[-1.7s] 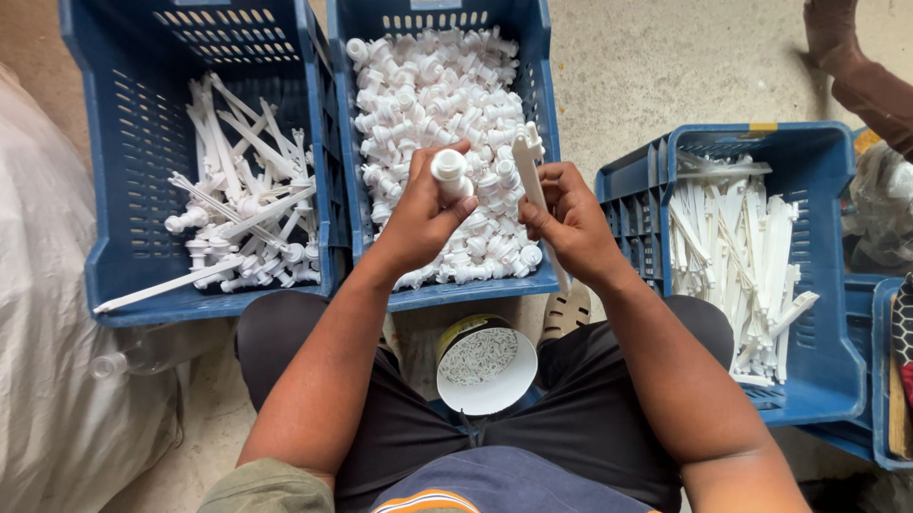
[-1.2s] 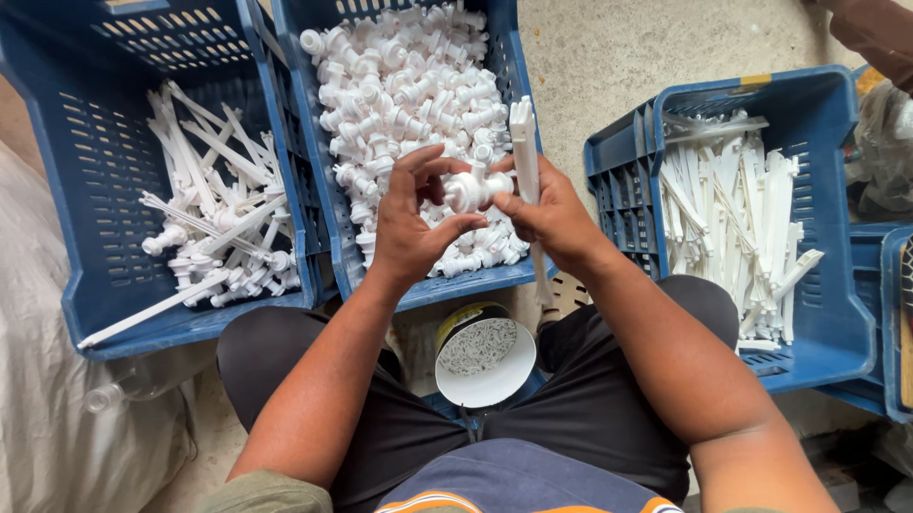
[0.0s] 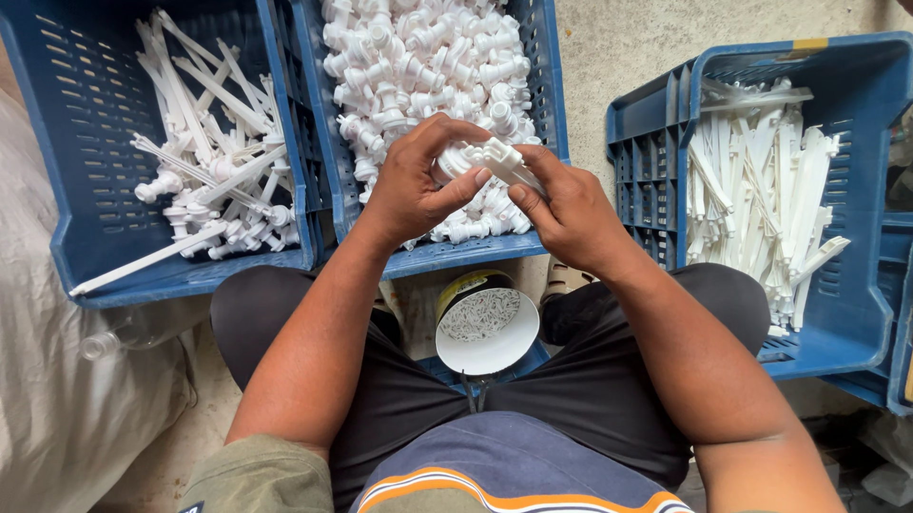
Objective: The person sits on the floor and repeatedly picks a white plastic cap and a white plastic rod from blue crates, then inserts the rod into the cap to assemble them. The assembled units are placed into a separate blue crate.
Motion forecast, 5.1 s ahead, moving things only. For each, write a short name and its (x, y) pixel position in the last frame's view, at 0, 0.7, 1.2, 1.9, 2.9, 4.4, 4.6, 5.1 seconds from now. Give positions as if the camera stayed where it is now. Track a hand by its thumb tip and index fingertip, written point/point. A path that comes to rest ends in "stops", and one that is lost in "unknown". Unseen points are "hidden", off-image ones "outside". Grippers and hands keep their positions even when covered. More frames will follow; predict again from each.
white plastic cap: (459, 161) (468, 177) (468, 183) (475, 188) (473, 189) (504, 179) stops
white plastic rod: (516, 171) (514, 184) (513, 184) (508, 188) (506, 191) (540, 237) stops
left hand: (486, 173)/(485, 136) (490, 192)/(492, 163) (489, 193)/(490, 166) (496, 206)/(478, 173) (491, 203)/(474, 174) (502, 193)/(487, 163) stops
right hand: (511, 187)/(511, 152) (501, 195)/(504, 177) (501, 196)/(498, 165) (499, 198)/(497, 183) (502, 198)/(498, 194) (440, 301)/(443, 268) (449, 274)/(458, 235) (443, 274)/(453, 237)

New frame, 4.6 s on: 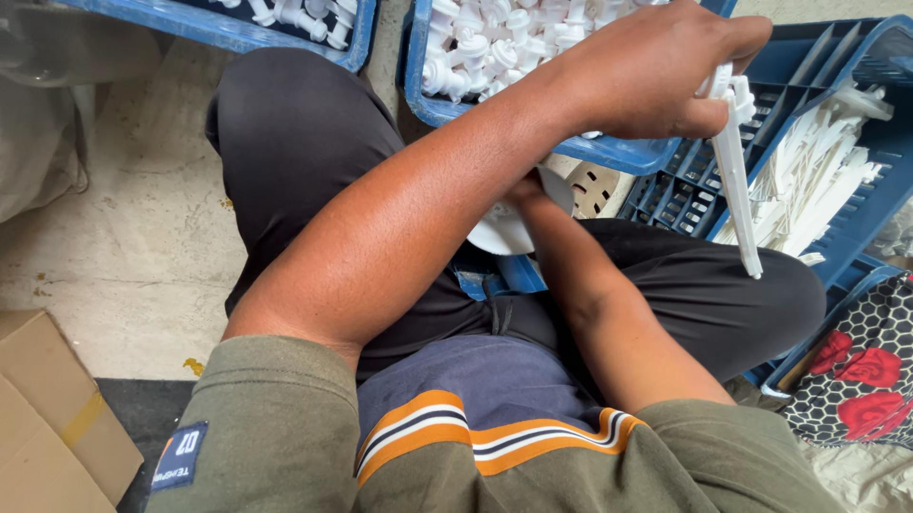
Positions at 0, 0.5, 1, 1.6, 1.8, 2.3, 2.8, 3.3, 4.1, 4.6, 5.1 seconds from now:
white plastic cap: (729, 95) (732, 95) (720, 92) (714, 76) (708, 78) (708, 78) (710, 76) (716, 74) (728, 81) (726, 87) (734, 85)
white plastic rod: (735, 185) (740, 181) (737, 182) (752, 176) (755, 180) (734, 143) (731, 143) (736, 146) (754, 89) (751, 96) (779, 104)
small metal pin: hidden hidden hidden (810, 135) (781, 119) (749, 106) hidden hidden (737, 107) (740, 109) (742, 112)
left hand: (707, 110)/(720, 64) (714, 112)/(727, 64) (703, 111)/(711, 70) (706, 105)/(705, 61) (706, 111)/(698, 64) (716, 112)/(709, 61) (705, 110)/(707, 57) (727, 126)/(717, 53) (734, 137)/(719, 67) (717, 134)/(725, 67) (720, 126)/(766, 46)
right hand: (470, 174)/(492, 135) (465, 171)/(487, 134) (529, 199)/(530, 205) (808, 137)/(880, 106) (799, 120)/(863, 94) (746, 109)/(804, 92) (745, 105)/(775, 100) (726, 107)/(761, 96) (727, 115)/(746, 107) (731, 106)/(775, 110) (737, 119)/(780, 81)

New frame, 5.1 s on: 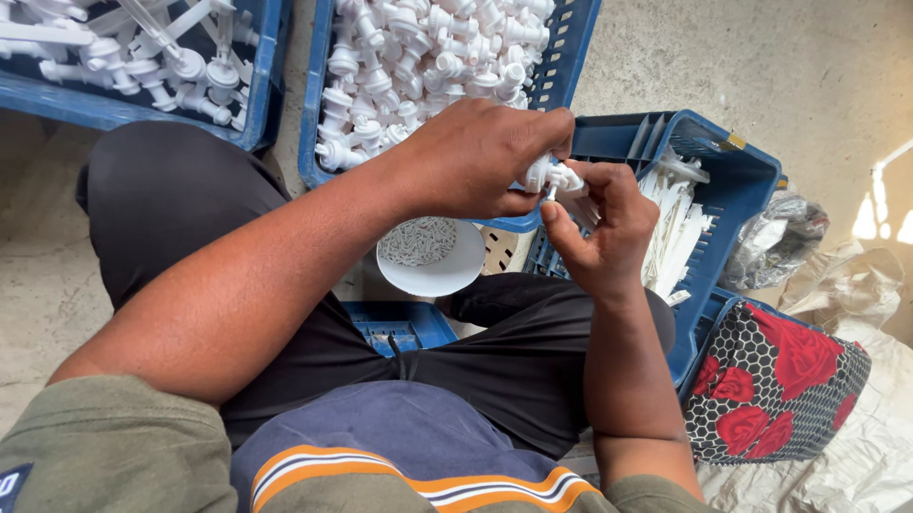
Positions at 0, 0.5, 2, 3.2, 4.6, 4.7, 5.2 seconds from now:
white plastic rod: hidden hidden hidden hidden (630, 64) (552, 132) (547, 180)
left hand: (536, 204)/(554, 146) (537, 208)/(555, 157) outside (447, 135)/(469, 89) outside/(497, 6) (538, 23)/(532, 19) (511, 7)/outside
right hand: (546, 199)/(575, 171) (538, 203)/(567, 174) (699, 171)/(715, 164) (645, 244)/(638, 227) (554, 226)/(604, 138) (525, 185)/(545, 106) (545, 170)/(515, 166)

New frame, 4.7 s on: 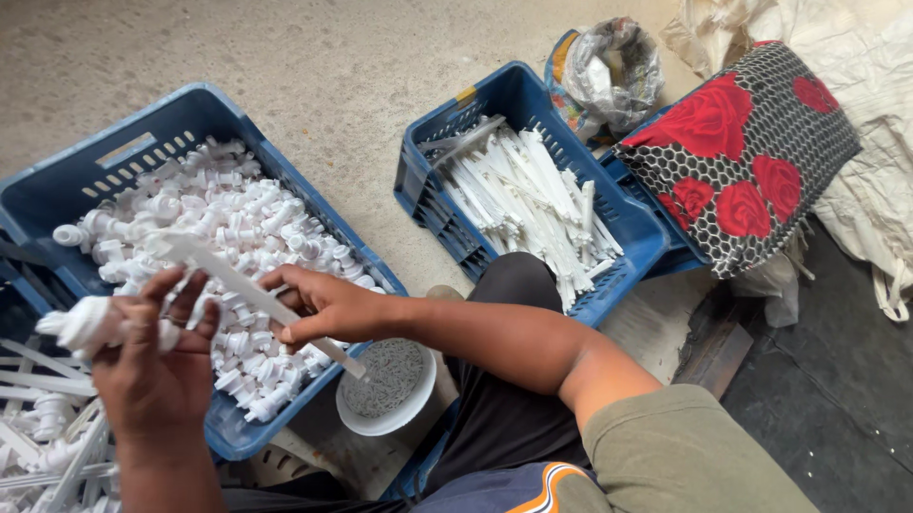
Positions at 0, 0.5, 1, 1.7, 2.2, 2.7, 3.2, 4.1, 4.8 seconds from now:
white plastic cap: (103, 326) (121, 312) (150, 291) (209, 284) (203, 276) (227, 305) (235, 315) (267, 320) (280, 318)
white plastic rod: (261, 301) (310, 309) (301, 309) (316, 267) (320, 276) (315, 286) (310, 293) (305, 304) (324, 315)
left hand: (139, 316)/(141, 314) (139, 314)/(142, 296) (162, 296)/(171, 270) (229, 298)/(190, 272) (210, 289)/(189, 253) (284, 308)/(240, 278) (276, 313)/(251, 289) (290, 319)/(277, 303) (299, 326)/(282, 311)
right hand: (279, 342)/(247, 293) (294, 311)/(290, 324) (298, 311)/(289, 321) (317, 276)/(311, 273) (315, 278)/(318, 285) (321, 284)/(314, 290) (316, 290)/(313, 297) (309, 310)/(291, 290) (309, 309)/(309, 295)

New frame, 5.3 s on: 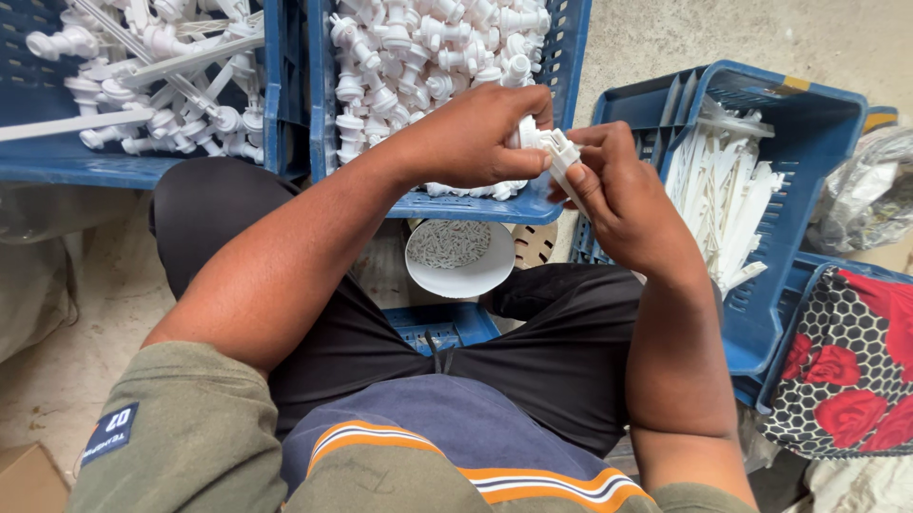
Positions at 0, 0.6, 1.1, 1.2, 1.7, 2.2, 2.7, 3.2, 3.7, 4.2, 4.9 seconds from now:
white plastic cap: (529, 138) (563, 114) hidden hidden hidden (543, 134) (550, 141) (553, 140) (565, 147) (567, 145) (574, 148)
white plastic rod: (572, 181) (616, 209) hidden hidden hidden (614, 216) (607, 208) (580, 162) (601, 212) (594, 214) (580, 214)
small metal pin: hidden hidden hidden hidden hidden hidden hidden (556, 154) (565, 163) (562, 166) (565, 176)
left hand: (541, 164)/(535, 135) (561, 142)/(563, 104) (513, 141)/(518, 92) (491, 139)/(493, 92) (498, 135)/(504, 94) (545, 161)/(538, 121) (550, 174)/(543, 129) (570, 182)/(544, 126) (567, 177)/(554, 128) (567, 173)/(556, 121) (580, 177)/(563, 128)
right hand: (562, 157)/(570, 139) (454, 254)/(446, 248) (258, 259)/(225, 255) (264, 257)/(232, 253) (350, 226)/(320, 215) (590, 202)/(571, 176) (587, 165)/(572, 158) (562, 167)/(568, 157) (566, 175)/(573, 161) (567, 171)/(572, 160) (563, 170)/(589, 162)

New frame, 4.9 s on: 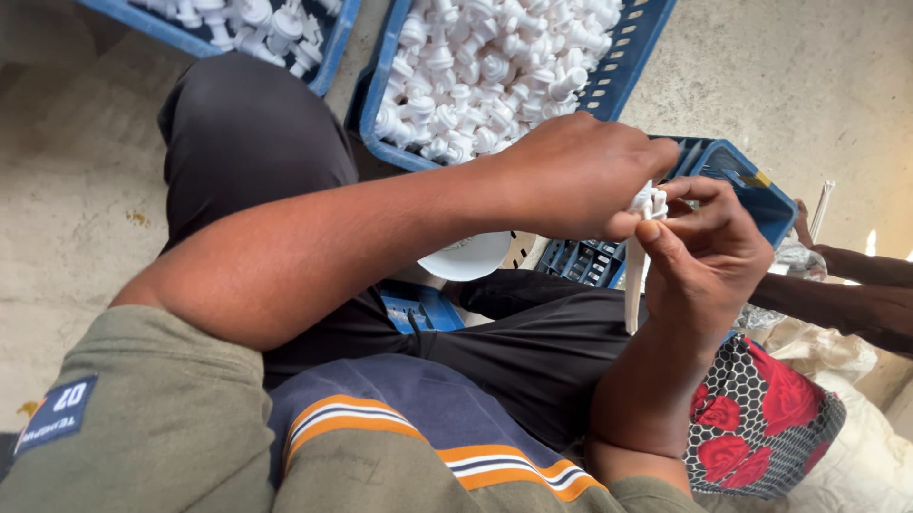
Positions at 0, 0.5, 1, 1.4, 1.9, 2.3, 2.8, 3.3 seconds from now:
white plastic cap: (646, 201) (637, 209) (651, 229) outside hidden hidden hidden hidden
white plastic rod: (635, 266) (663, 225) (679, 244) (718, 54) outside hidden hidden hidden
white plastic cap: hidden hidden hidden hidden hidden hidden outside (493, 14)
left hand: (642, 230)/(643, 179) (620, 240)/(671, 192) (648, 237)/(684, 214) outside outside (466, 49)/(476, 3) (454, 58)/(463, 29) (492, 40)/(496, 24)
right hand: (642, 221)/(668, 222) (614, 236)/(671, 207) (641, 234)/(681, 221) (750, 245)/(860, 193) (680, 185)/(686, 178) (680, 238)/(670, 219) (659, 250)/(663, 229) (639, 244)/(669, 229)

